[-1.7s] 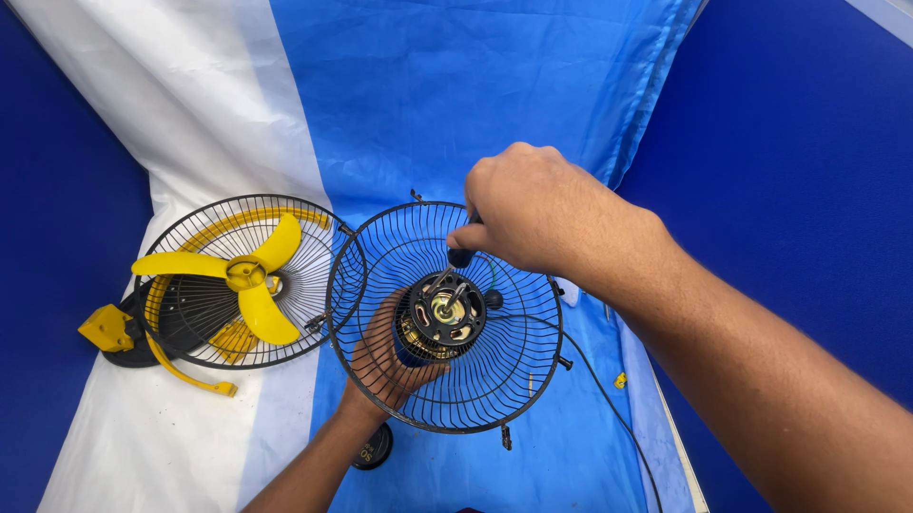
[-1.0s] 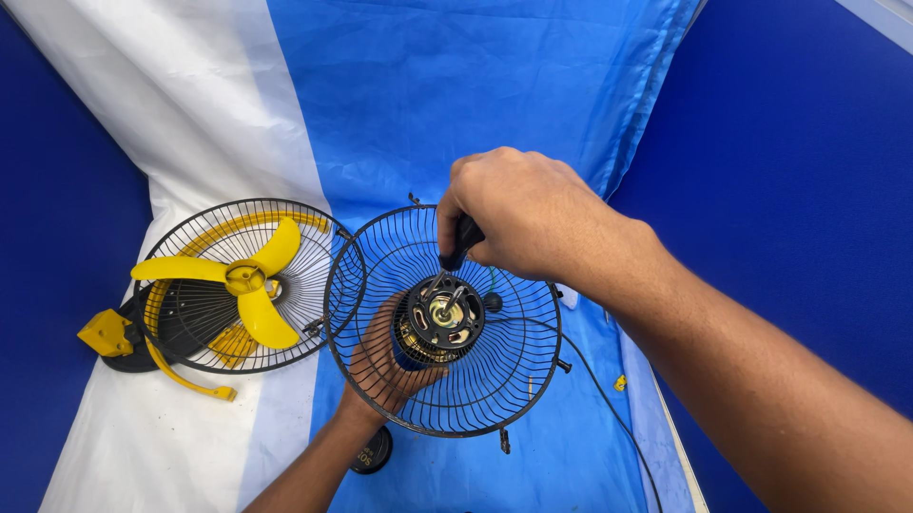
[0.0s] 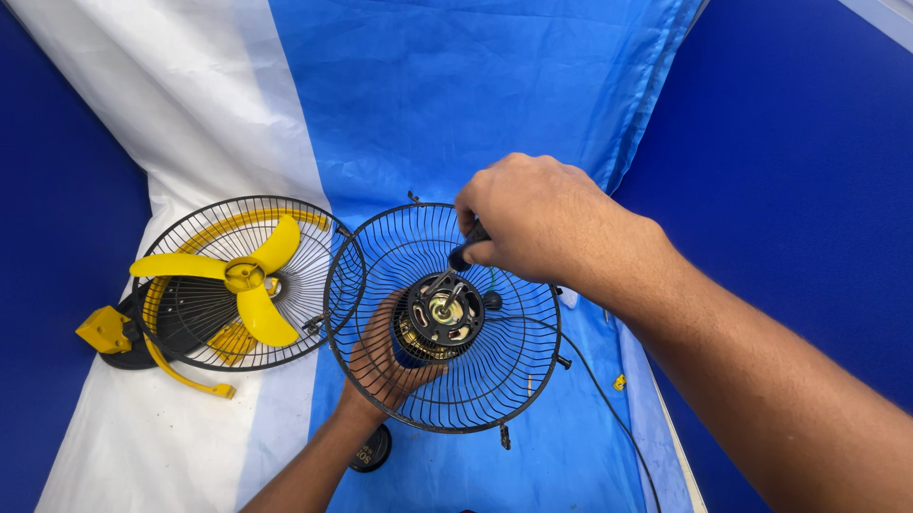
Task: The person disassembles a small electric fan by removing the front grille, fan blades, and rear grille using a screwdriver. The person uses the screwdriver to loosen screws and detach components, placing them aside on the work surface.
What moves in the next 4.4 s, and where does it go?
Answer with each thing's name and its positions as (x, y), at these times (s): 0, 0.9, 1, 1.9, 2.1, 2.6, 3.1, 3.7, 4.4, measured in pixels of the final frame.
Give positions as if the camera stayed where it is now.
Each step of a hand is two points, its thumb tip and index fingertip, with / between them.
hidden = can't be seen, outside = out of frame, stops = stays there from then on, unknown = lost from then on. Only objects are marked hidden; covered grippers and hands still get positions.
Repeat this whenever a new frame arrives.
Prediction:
black-handled screwdriver: (461, 256) (457, 269) (470, 268) (460, 260) (457, 261) (461, 262) (461, 259) (475, 218) (485, 214)
black wire rear fan grille: (444, 313) (444, 313) (445, 313) (444, 315) (444, 315) (442, 314) (439, 310) (445, 263) (454, 277)
fan motor in black housing: (435, 323) (435, 323) (435, 322) (436, 323) (435, 323) (435, 324) (433, 320) (439, 277) (447, 288)
left hand: (460, 373)/(416, 293) (458, 373)/(418, 293) (459, 374)/(416, 294) (459, 373)/(416, 295) (459, 373)/(416, 294) (457, 376)/(415, 297) (454, 365)/(425, 292) (457, 327)/(413, 246) (461, 342)/(423, 257)
right hand: (464, 262)/(482, 235) (454, 270)/(486, 234) (464, 260)/(521, 257) (474, 266)/(465, 234) (474, 273)/(454, 247) (475, 272)/(472, 236) (474, 268)/(469, 232) (494, 237)/(475, 213) (516, 220)/(495, 191)

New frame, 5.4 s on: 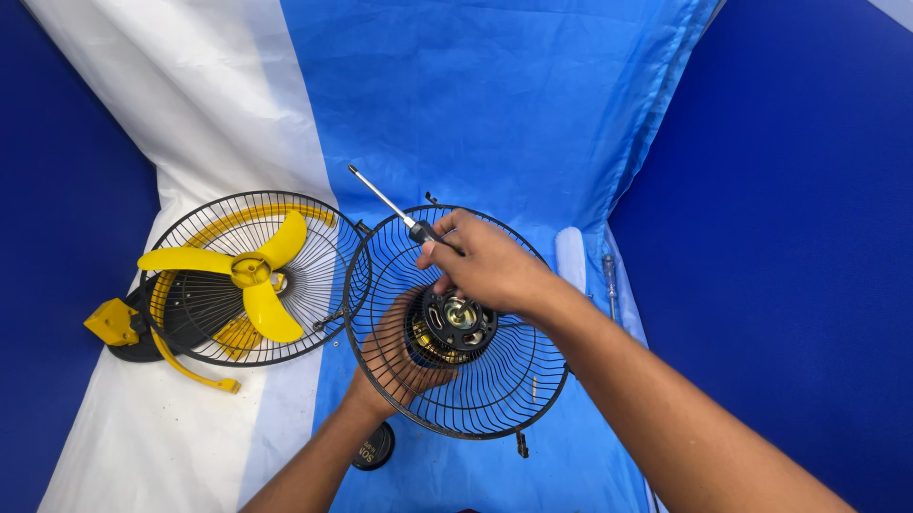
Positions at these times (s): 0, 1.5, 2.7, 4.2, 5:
black-handled screwdriver: (417, 229) (422, 256) (518, 221) (483, 238) (488, 239)
right hand: (422, 250)/(431, 243) (437, 295)/(451, 294) (512, 245)/(516, 241) (469, 254)/(481, 255) (476, 252)/(490, 257)

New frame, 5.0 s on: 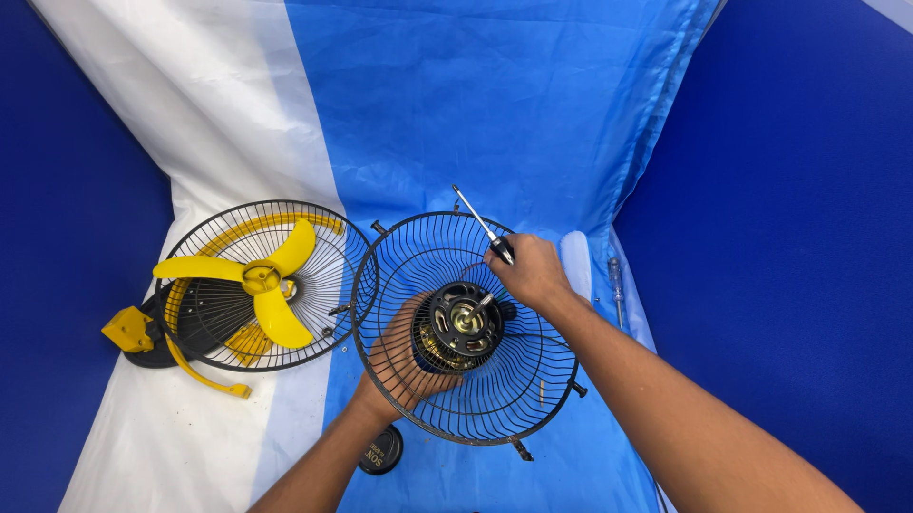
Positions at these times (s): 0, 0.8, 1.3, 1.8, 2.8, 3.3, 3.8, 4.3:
black-handled screwdriver: (498, 245) (523, 197) (544, 238) (561, 254) (574, 207) (552, 214) (541, 229) (524, 264)
black wire rear fan grille: (465, 325) (468, 327) (465, 319) (459, 319) (435, 235) (412, 230) (308, 237) (261, 275)
left hand: (472, 383)/(441, 300) (474, 385)/(443, 301) (471, 381)/(439, 296) (476, 383)/(449, 301) (454, 377)/(405, 293) (271, 277)/(335, 260) (242, 302)/(267, 289) (227, 321)/(243, 327)
right hand: (486, 258)/(500, 264) (499, 204)/(506, 216) (522, 249)/(530, 249) (535, 268)/(546, 275) (544, 222)/(552, 224) (528, 232)/(535, 233) (515, 234)/(510, 239) (502, 276)/(498, 272)

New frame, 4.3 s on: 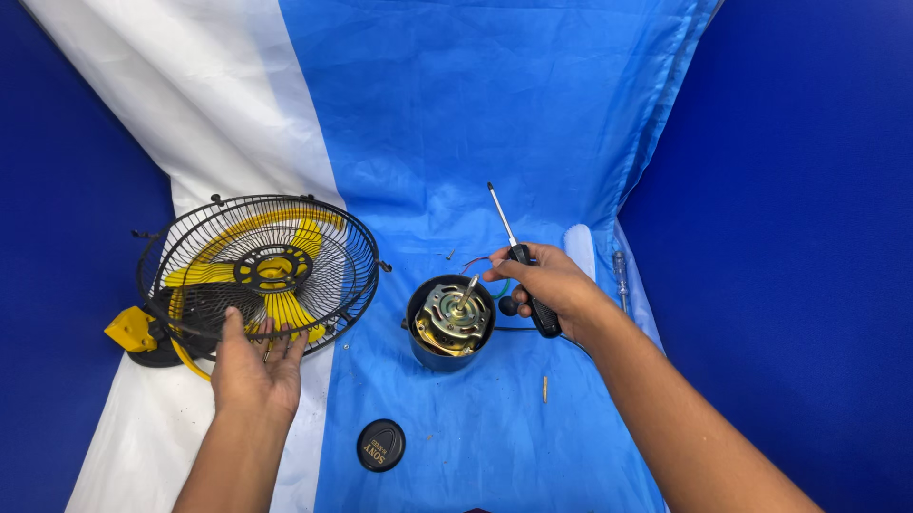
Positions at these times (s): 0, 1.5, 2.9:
black-handled screwdriver: (519, 255) (504, 276) (468, 273)
left hand: (232, 312)/(248, 320) (488, 361)/(419, 279) (398, 327)/(420, 356)
right hand: (497, 266)/(494, 263) (485, 289)/(487, 273) (467, 296)/(459, 289)

